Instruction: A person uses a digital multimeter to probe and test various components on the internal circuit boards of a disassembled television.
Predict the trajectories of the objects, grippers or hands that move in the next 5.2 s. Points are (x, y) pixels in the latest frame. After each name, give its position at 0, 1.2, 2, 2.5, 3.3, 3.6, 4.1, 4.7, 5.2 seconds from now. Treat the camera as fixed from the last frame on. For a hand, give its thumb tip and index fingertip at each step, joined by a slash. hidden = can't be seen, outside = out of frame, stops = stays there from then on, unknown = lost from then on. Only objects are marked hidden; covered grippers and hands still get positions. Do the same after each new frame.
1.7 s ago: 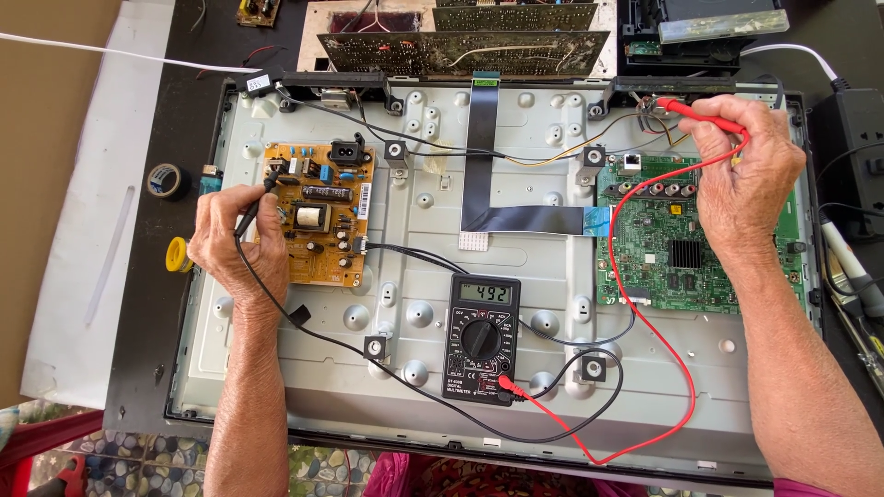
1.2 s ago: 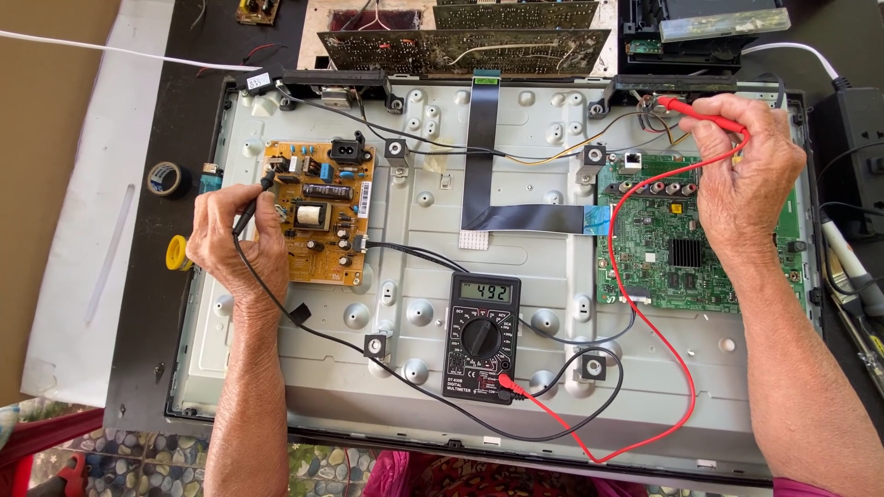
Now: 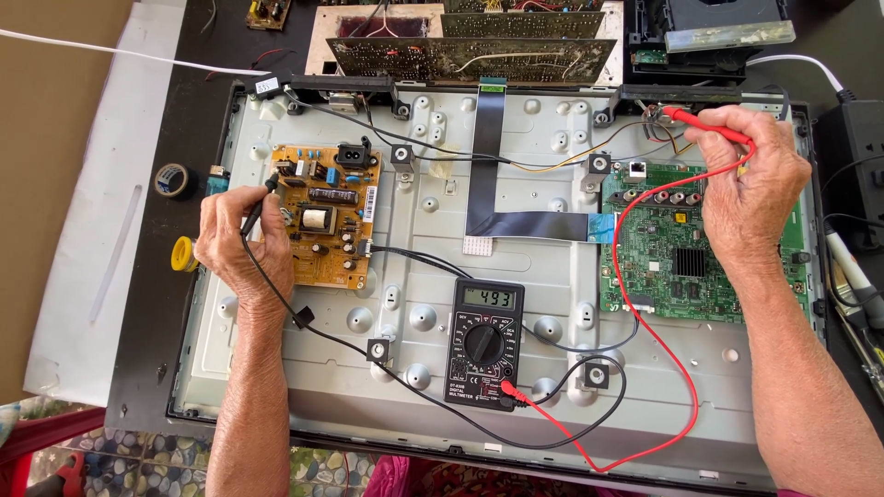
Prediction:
right hand: (695, 127)/(702, 121) (699, 128)/(699, 122) (710, 130)/(705, 119) stops

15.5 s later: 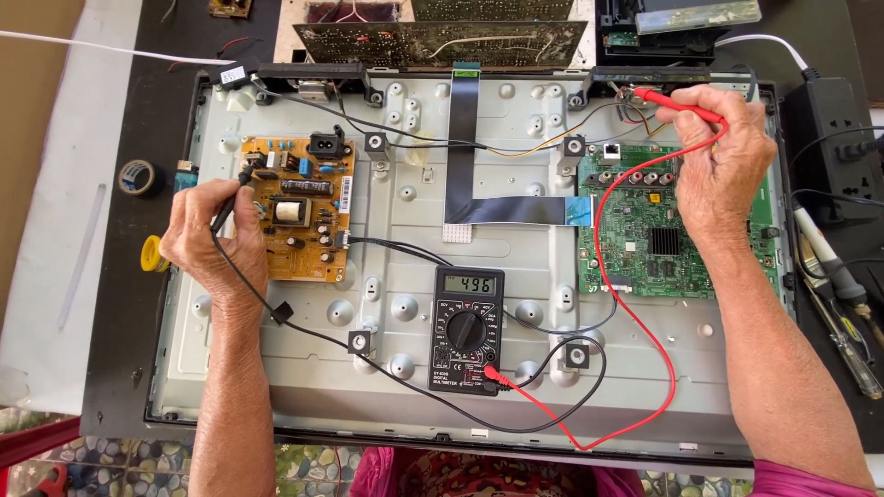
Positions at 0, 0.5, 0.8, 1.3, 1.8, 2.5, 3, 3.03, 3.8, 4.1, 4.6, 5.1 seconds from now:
red multimeter probe: (674, 105) (677, 103) (678, 104) (679, 104) (680, 105) (678, 108) (703, 102) (700, 101) (681, 101) (683, 102) (677, 103) (675, 104)
right hand: (684, 106)/(677, 100) (688, 106)/(681, 97) (687, 105)/(683, 97) (689, 105)/(682, 97) (688, 106)/(682, 98) (689, 111)/(680, 99) (689, 106)/(695, 91) (693, 106)/(693, 92) (689, 109)/(684, 98) stops

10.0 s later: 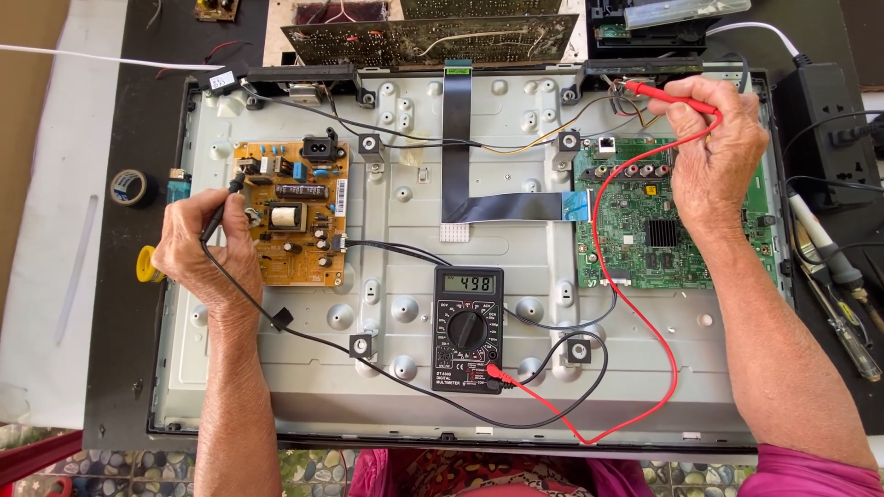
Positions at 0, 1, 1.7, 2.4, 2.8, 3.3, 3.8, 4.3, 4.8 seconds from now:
black multimeter probe: (221, 210) (224, 209) (220, 210) (222, 211) (198, 221) (286, 109) (283, 103) (278, 101) (290, 102)
red multimeter probe: (667, 97) (670, 98) (668, 98) (667, 95) (665, 92) (674, 94) (672, 94) (673, 95) (750, 73)
left hand: (231, 187)/(228, 199) (230, 188)/(227, 198) (230, 189)/(227, 199) (232, 189)/(230, 201) (230, 178)/(213, 181) (314, 96)/(315, 103) (306, 97)/(304, 102) stops
right hand: (673, 98)/(670, 91) (675, 102)/(670, 92) (676, 100)/(669, 90) (675, 98)/(669, 88) (677, 96)/(673, 88) (683, 93)/(679, 87) (680, 93)/(676, 90) (681, 91)/(678, 89) (767, 66)/(756, 65)

